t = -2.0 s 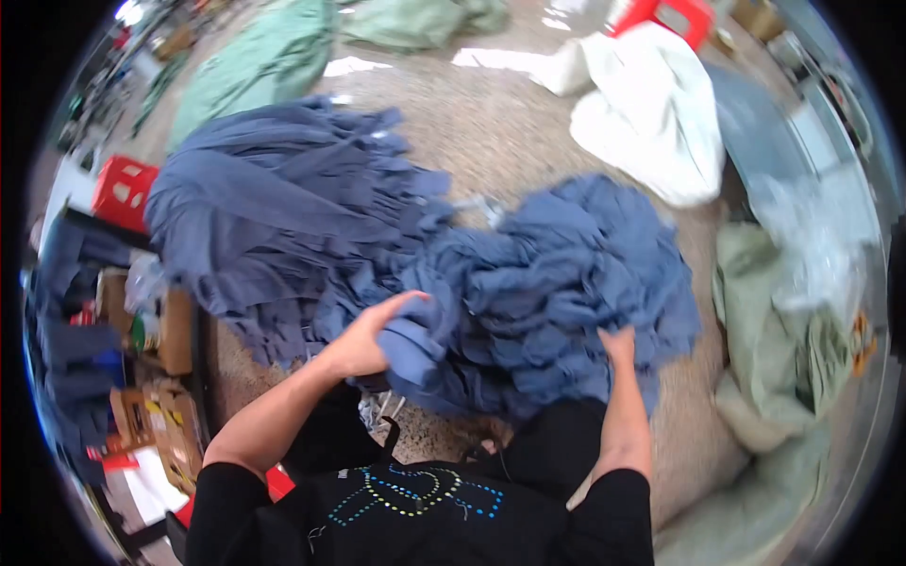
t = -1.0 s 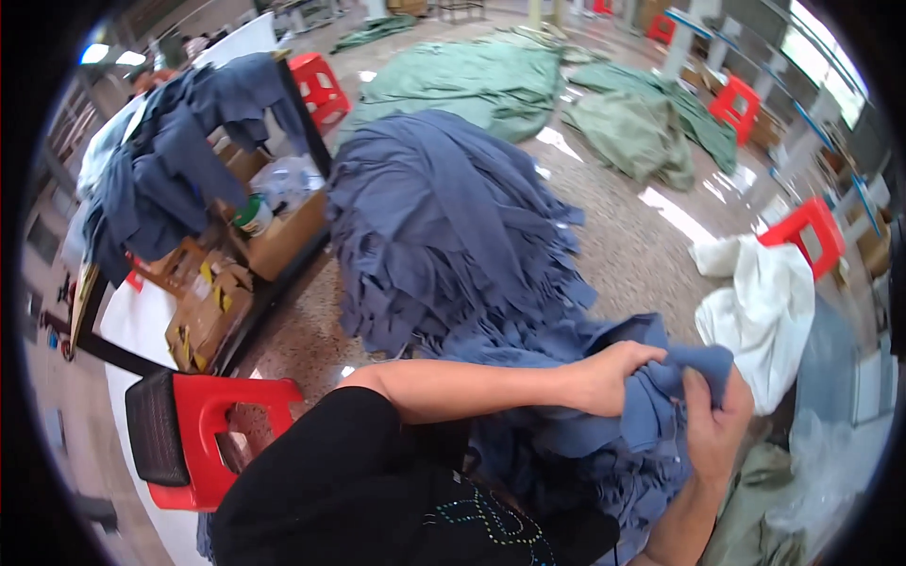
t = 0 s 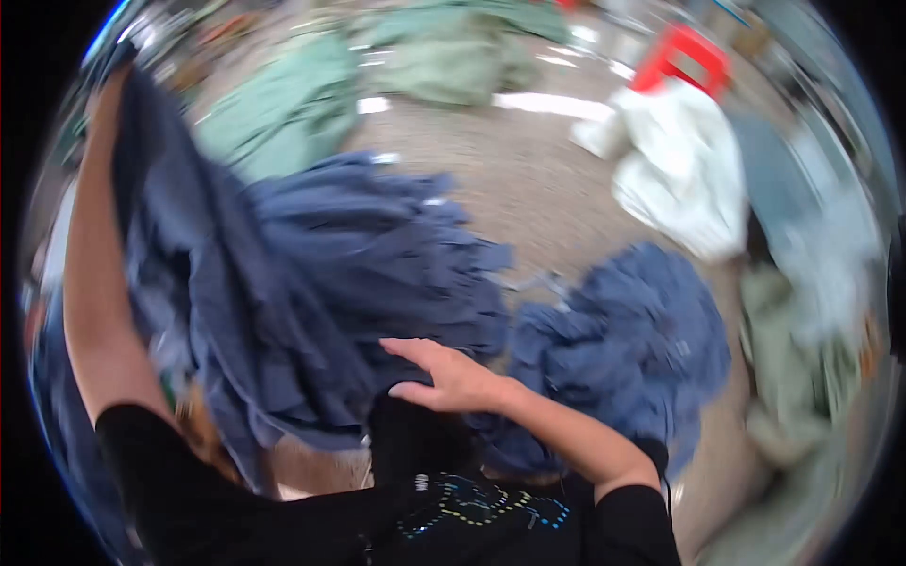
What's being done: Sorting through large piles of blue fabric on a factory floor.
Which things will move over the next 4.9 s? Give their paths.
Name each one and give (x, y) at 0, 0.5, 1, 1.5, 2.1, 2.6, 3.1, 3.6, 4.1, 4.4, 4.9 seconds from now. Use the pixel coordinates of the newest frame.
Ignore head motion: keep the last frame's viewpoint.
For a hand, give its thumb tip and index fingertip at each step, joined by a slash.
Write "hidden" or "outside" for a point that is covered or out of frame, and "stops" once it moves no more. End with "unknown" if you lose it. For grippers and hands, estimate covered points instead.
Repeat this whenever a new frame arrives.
blue garment bunch: (212, 297) (318, 290) (332, 303) stops
blue long-sleeved garment: hidden (593, 366) (541, 386) (551, 430) (585, 396) (554, 408) (553, 403) (559, 399) (422, 374) (453, 375) (465, 395)
left hand: (150, 59)/(146, 53) (260, 179)/(247, 166) (537, 380)/(547, 374) (547, 447)/(582, 437) (506, 429)/(519, 414) (501, 403)/(498, 398) (515, 396)/(516, 371) (498, 384)/(484, 345) (277, 351)/(286, 330) (369, 359)/(379, 348) (492, 415)/(510, 379)
right hand: (416, 385)/(406, 337) (583, 374)/(590, 369) (508, 455)/(507, 449) (608, 342)/(581, 347) (711, 405)/(710, 398) (545, 398)/(548, 390) (528, 477)/(532, 471) (508, 358)/(506, 354) (631, 324)/(633, 322) (623, 329)/(646, 316) (537, 457)/(526, 435)

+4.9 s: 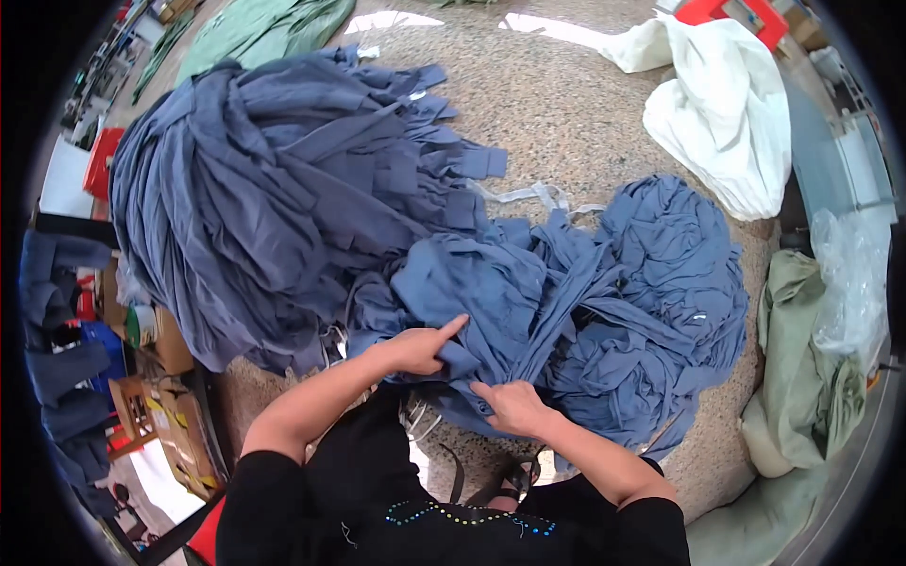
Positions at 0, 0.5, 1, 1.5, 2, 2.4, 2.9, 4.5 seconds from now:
blue long-sleeved garment: (403, 333) (395, 342) (406, 328) (421, 326) (410, 314) (281, 262) (280, 255) (270, 209)
blue long-sleeved garment: (481, 290) (484, 304) (644, 223) (613, 309) (581, 311) (344, 236) (320, 208) hidden
left hand: (437, 360)/(461, 315) (437, 384)/(446, 372) (429, 344)/(439, 306) (466, 358)/(470, 348) (456, 344)/(448, 283) (105, 293)/(96, 268) (175, 267)/(163, 248) (54, 215)/(55, 189)
right hand: (492, 416)/(480, 387) (509, 269)/(513, 250) (774, 254)/(768, 236) (707, 342)/(719, 332) (486, 301)/(479, 292) (625, 255)/(627, 245) (584, 325)/(595, 299) (525, 350)/(539, 325)

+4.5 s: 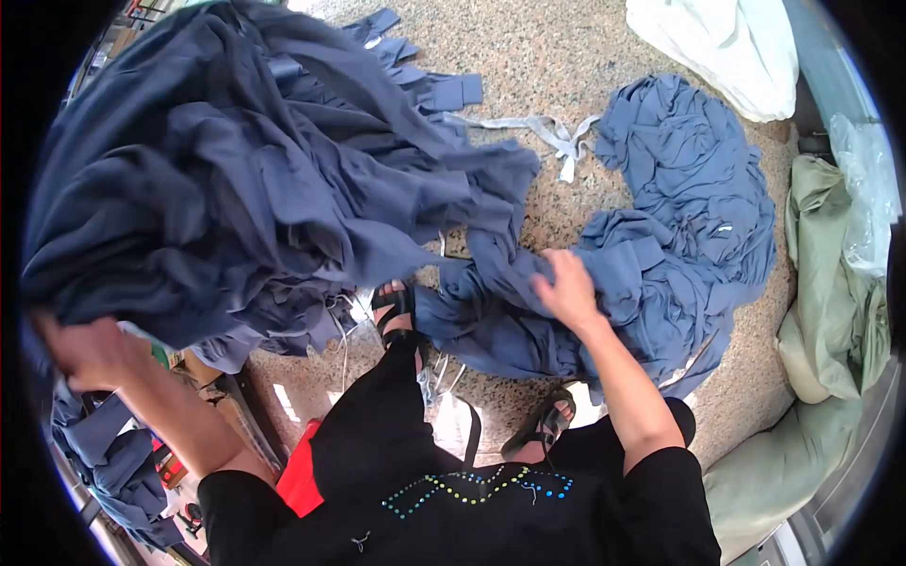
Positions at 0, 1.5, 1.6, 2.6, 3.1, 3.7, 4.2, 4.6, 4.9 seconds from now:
blue long-sleeved garment: (226, 205) (261, 225) (253, 201) hidden (148, 244) (215, 230) (194, 283) stops
blue long-sleeved garment: (481, 333) (481, 333) (481, 333) (481, 333) (481, 333) (481, 333) (507, 336) (502, 333) (488, 275)
right hand: (537, 282)/(548, 252) (634, 256)/(656, 240) (660, 238)/(663, 226) (464, 399)/(421, 306) (401, 382)/(389, 313) (596, 518)/(591, 514) (603, 513)/(602, 518) (645, 420)/(645, 417) (534, 354)/(518, 310)

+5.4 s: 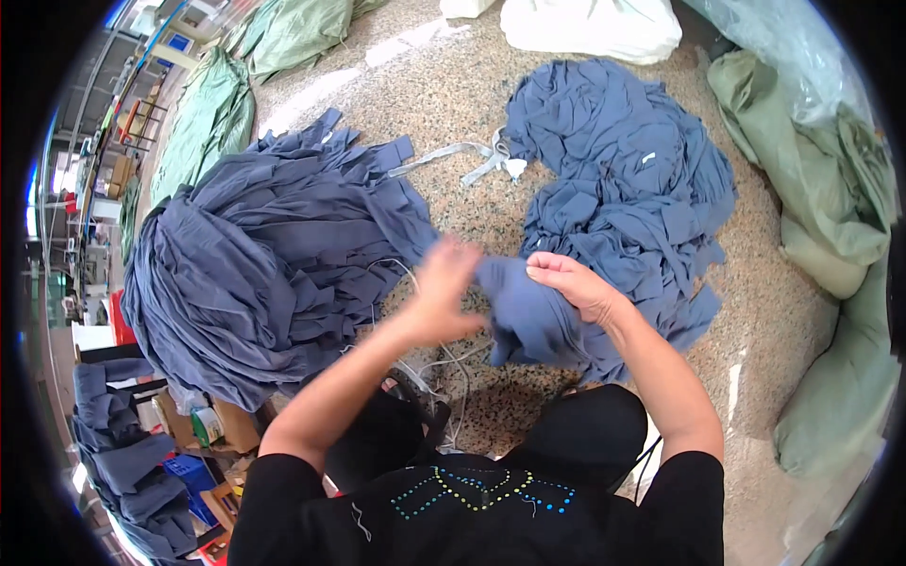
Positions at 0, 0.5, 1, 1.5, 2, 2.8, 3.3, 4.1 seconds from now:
blue long-sleeved garment: (535, 314) (464, 314) (467, 291) (354, 280) (425, 290) (430, 293) (432, 293) (453, 289)
blue long-sleeved garment: hidden hidden hidden (601, 256) (570, 170) (620, 258) (591, 266) (538, 248)
left hand: (473, 314)/(477, 252) (461, 237)/(486, 248) (465, 276)/(437, 204) (220, 243)/(220, 227) (449, 274)/(443, 220) (435, 279)/(438, 242) (439, 305)/(451, 264) (435, 204)/(469, 207)
right hand: (529, 272)/(526, 277) (468, 352)/(453, 269) (443, 226)/(438, 225) (615, 282)/(618, 261) (650, 143)/(645, 103) (746, 325)/(749, 316) (588, 292)/(589, 275) (551, 271)/(553, 247)

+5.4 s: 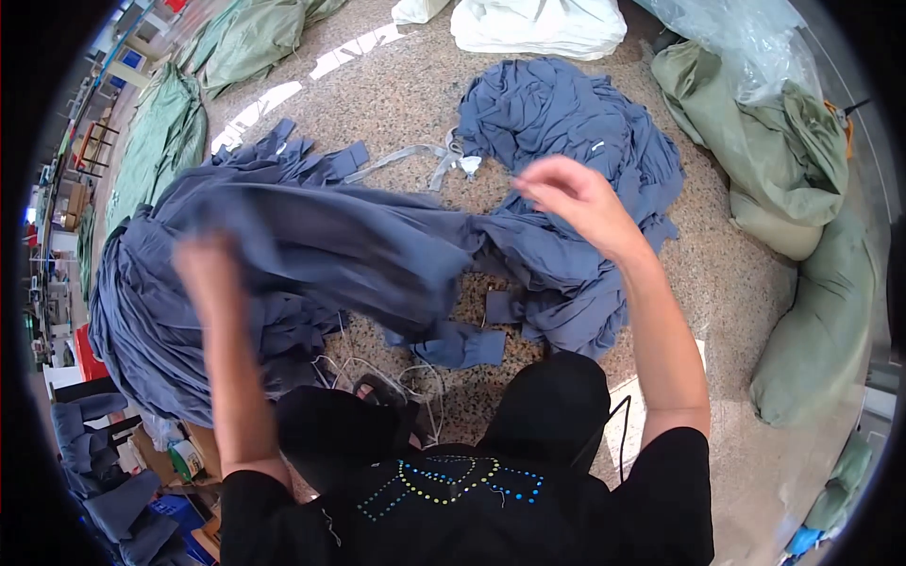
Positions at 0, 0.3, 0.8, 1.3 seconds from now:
blue long-sleeved garment: (333, 276) (294, 278) (320, 282) (323, 283)
blue long-sleeved garment: (361, 241) (330, 229) (332, 244) (327, 246)
left hand: (221, 247)/(224, 238) (143, 266)/(143, 260) (235, 253)/(238, 244) (240, 254)/(247, 249)
right hand: (536, 205)/(529, 199) (574, 292)/(575, 275) (533, 268)/(534, 245) (533, 195)/(527, 189)

